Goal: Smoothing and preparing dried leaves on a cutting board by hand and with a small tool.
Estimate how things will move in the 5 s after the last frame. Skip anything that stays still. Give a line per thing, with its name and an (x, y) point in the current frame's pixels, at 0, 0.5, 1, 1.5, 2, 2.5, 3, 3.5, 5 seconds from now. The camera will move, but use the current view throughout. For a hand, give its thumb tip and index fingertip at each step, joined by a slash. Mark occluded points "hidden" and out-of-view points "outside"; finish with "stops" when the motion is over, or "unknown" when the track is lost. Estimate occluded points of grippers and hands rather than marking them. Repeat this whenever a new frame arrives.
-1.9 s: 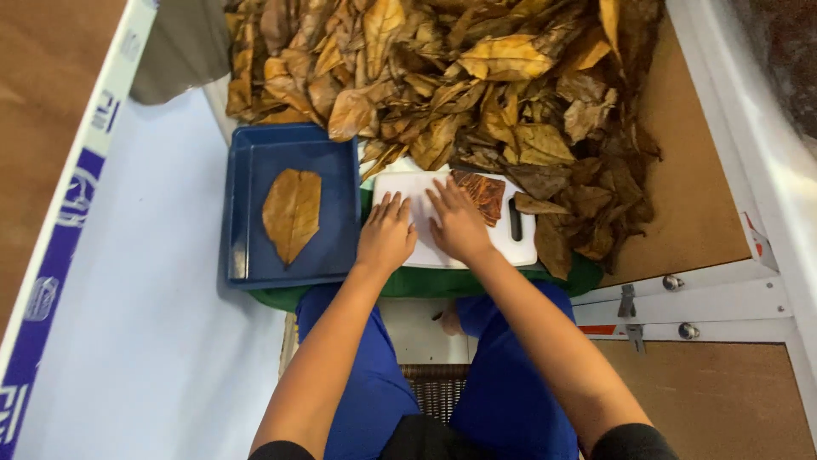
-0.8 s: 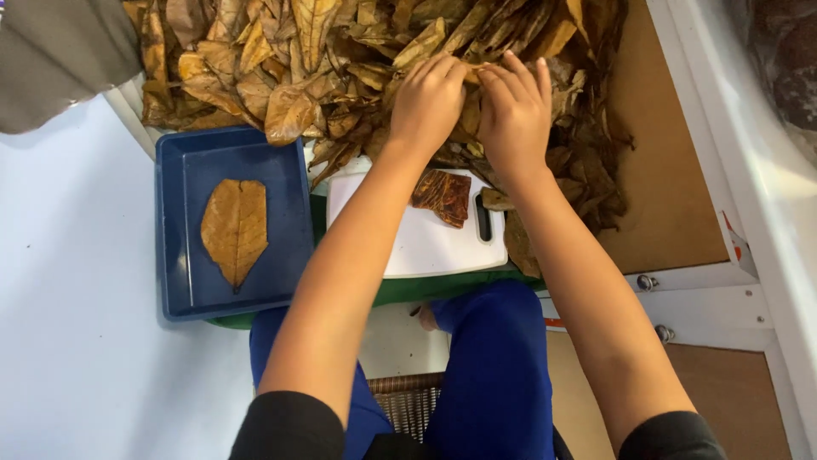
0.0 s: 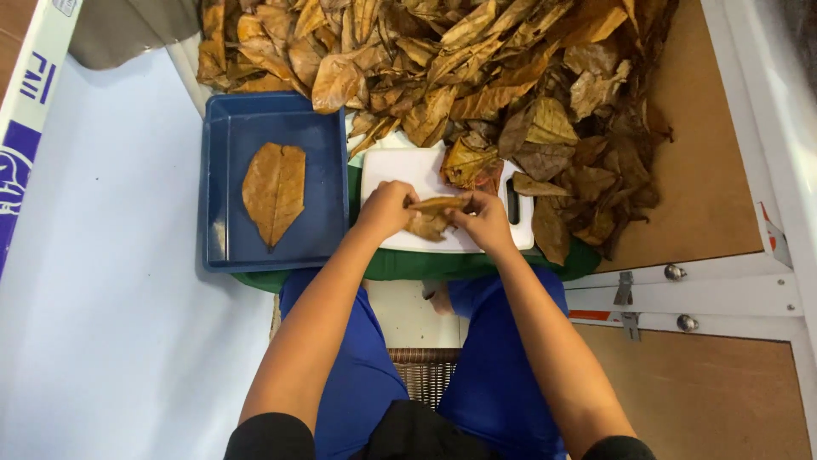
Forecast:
torn yellow-brown dried leaf: (434, 215) (432, 207) (438, 208) (441, 202) (440, 206) (445, 203) (441, 209) (449, 204) (437, 194)
stained orange-brown wiping pad: (477, 178) (477, 178) (462, 175) (468, 172) (451, 186) (437, 215) (470, 191) (477, 178) (451, 200)
left hand: (416, 217)/(418, 206) (415, 209)/(413, 185) (418, 212)/(422, 212) (431, 215)/(433, 204) (437, 219)/(437, 212) (421, 237)/(417, 241) (427, 233)/(432, 219) (440, 241)/(441, 234) (453, 261)/(440, 233)
right hand: (443, 213)/(451, 203) (456, 187)/(456, 186) (463, 194)/(466, 165) (470, 186)/(474, 172) (467, 202)/(461, 178) (437, 236)/(425, 203) (473, 209)/(467, 182) (488, 202)/(480, 167) (461, 219)/(458, 190)

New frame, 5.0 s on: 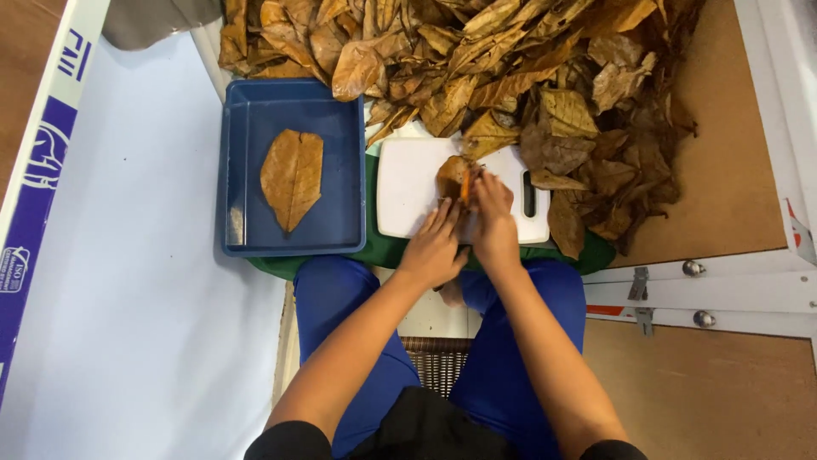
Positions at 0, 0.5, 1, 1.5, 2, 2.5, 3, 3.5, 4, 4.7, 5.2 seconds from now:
stained orange-brown wiping pad: (472, 189) (480, 201) (492, 179) (519, 171) (474, 206) (474, 165) (498, 164) (464, 200) (495, 176) (479, 207) (476, 173)
left hand: (470, 252)/(457, 224) (458, 260)/(449, 227) (457, 257)/(458, 217) (469, 264)/(470, 225) (464, 282)/(459, 252) (461, 278)/(468, 239) (440, 228)/(445, 220) (436, 254)/(431, 231) (447, 234)/(446, 212) (458, 263)/(451, 231) (458, 261)/(460, 224)
right hand: (479, 209)/(478, 180) (471, 223)/(462, 188) (475, 196)/(472, 161) (520, 194)/(525, 160) (469, 225)/(450, 198) (467, 181)/(452, 153) (507, 186)/(501, 160) (448, 223)/(437, 197) (505, 191)/(501, 165) (469, 223)/(453, 201) (470, 194)/(450, 167)

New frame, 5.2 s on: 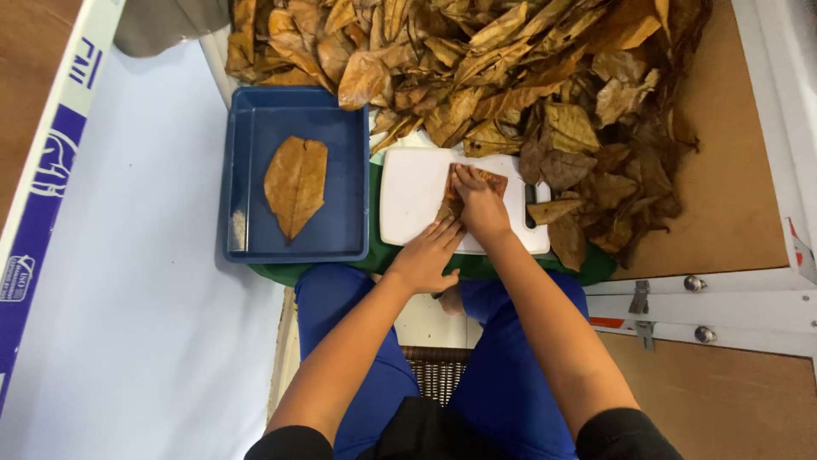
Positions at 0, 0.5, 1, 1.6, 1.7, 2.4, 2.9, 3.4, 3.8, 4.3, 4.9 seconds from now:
torn yellow-brown dried leaf: (458, 201) (464, 194) (459, 192) (458, 193) (458, 192) (449, 191) (448, 194) (460, 218) (444, 214) (445, 207) (426, 201)
stained orange-brown wiping pad: (477, 183) (502, 155) (473, 209) (471, 159) (486, 147) (476, 213) (486, 179) (491, 185) (472, 215) (477, 178) (462, 204)
left hand: (459, 272)/(462, 234) (474, 268)/(470, 226) (462, 281)/(452, 242) (462, 272)/(466, 221) (472, 272)/(466, 223) (449, 243)/(448, 219) (458, 240)/(453, 211) (461, 220)/(451, 201) (439, 236)/(439, 213) (447, 225)/(435, 200) (440, 246)/(436, 215)
right hand: (472, 203)/(452, 177) (511, 176)/(506, 151) (462, 219)/(453, 199) (482, 169)/(471, 160) (497, 156)/(492, 146) (462, 233)/(457, 202) (471, 196)/(467, 163) (499, 205)/(495, 180) (461, 236)/(452, 207) (475, 193)/(462, 166) (449, 228)/(439, 196)

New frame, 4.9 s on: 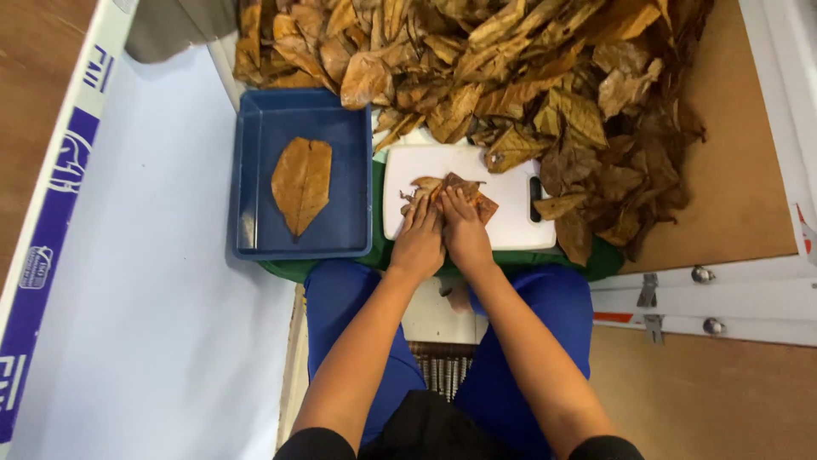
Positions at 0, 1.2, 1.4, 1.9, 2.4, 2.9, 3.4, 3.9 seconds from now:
torn yellow-brown dried leaf: (430, 197) (445, 197) (452, 194) (438, 196) (444, 195) (437, 193) (445, 196) (444, 167)
stained orange-brown wiping pad: (466, 199) (462, 190) (462, 215) (463, 191) (524, 171) (519, 195) stops
left hand: (444, 241)/(440, 210) (451, 254)/(439, 211) (445, 264)/(440, 223) (452, 265)/(438, 219) (455, 234)/(437, 205) (448, 208)/(450, 198) (437, 191)/(438, 186) (447, 167)/(449, 167)
right hand: (453, 224)/(443, 192) (469, 210)/(455, 189) (450, 234)/(439, 204) (453, 211)/(449, 176) (531, 181)/(526, 172) (449, 187)/(438, 173) (456, 187)/(448, 180) (473, 176)/(469, 179)

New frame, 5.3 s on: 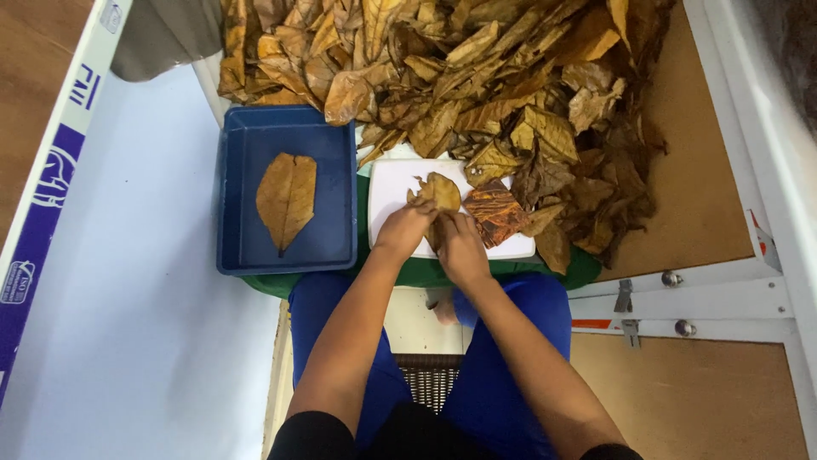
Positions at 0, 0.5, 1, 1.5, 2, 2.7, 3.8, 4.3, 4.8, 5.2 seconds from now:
torn yellow-brown dried leaf: (437, 201) (436, 206) (440, 212) (438, 210) (432, 209) (440, 209) (428, 210) (449, 221) (456, 216) (447, 216)
stained orange-brown wiping pad: (495, 211) (495, 211) (493, 201) (456, 226) (459, 208) (459, 177) (442, 195) (461, 192) (459, 230) (468, 210)
left hand: (425, 218)/(438, 215) (421, 244)/(430, 227) (424, 253)/(430, 235) (436, 273)/(431, 245) (431, 276)/(434, 241) (443, 280)/(446, 233) (437, 297)/(436, 245) (451, 282)/(438, 234) (441, 290)/(436, 246) (441, 294)/(437, 242)
right hand: (443, 244)/(441, 216) (436, 235)/(440, 210) (498, 216)/(497, 192) (449, 249)/(441, 216) (452, 222)/(449, 194) (476, 196)/(462, 172) (440, 210)/(427, 183) (469, 217)/(459, 185) (456, 247)/(441, 222) (460, 228)/(452, 199)

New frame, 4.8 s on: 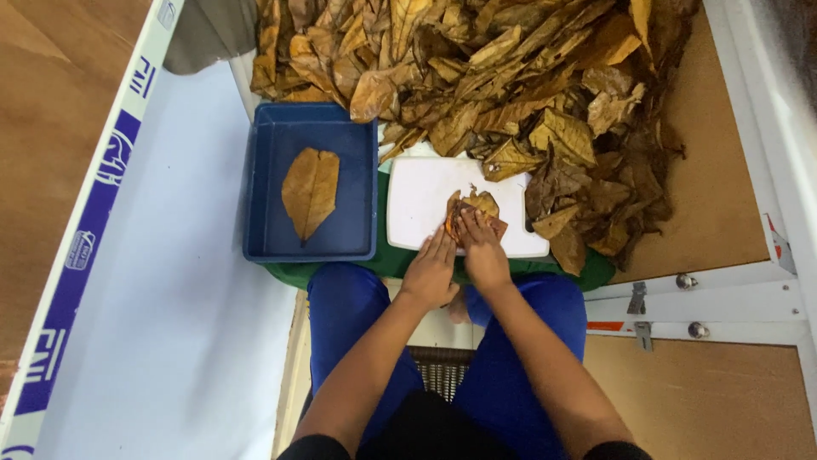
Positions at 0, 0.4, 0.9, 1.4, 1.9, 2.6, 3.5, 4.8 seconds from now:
torn yellow-brown dried leaf: (472, 213) (463, 214) (466, 195) (465, 195) (453, 192) (454, 193) (453, 193) (457, 205)
stained orange-brown wiping pad: (476, 226) (485, 207) (500, 175) (471, 222) (464, 199) (478, 178) (482, 173) (492, 185)
left hand: (455, 284)/(452, 242) (456, 289)/(454, 238) (475, 260)/(461, 213) (456, 293)/(455, 258) (454, 295)/(460, 249) (446, 235)/(456, 211) (446, 234)/(459, 213) (437, 249)/(440, 222)
right hand: (471, 244)/(458, 219) (476, 226)/(469, 197) (507, 192)/(508, 167) (461, 241)/(448, 220) (461, 216)/(441, 195) (483, 195)/(472, 177) (486, 192)/(476, 163) (490, 205)/(483, 173)

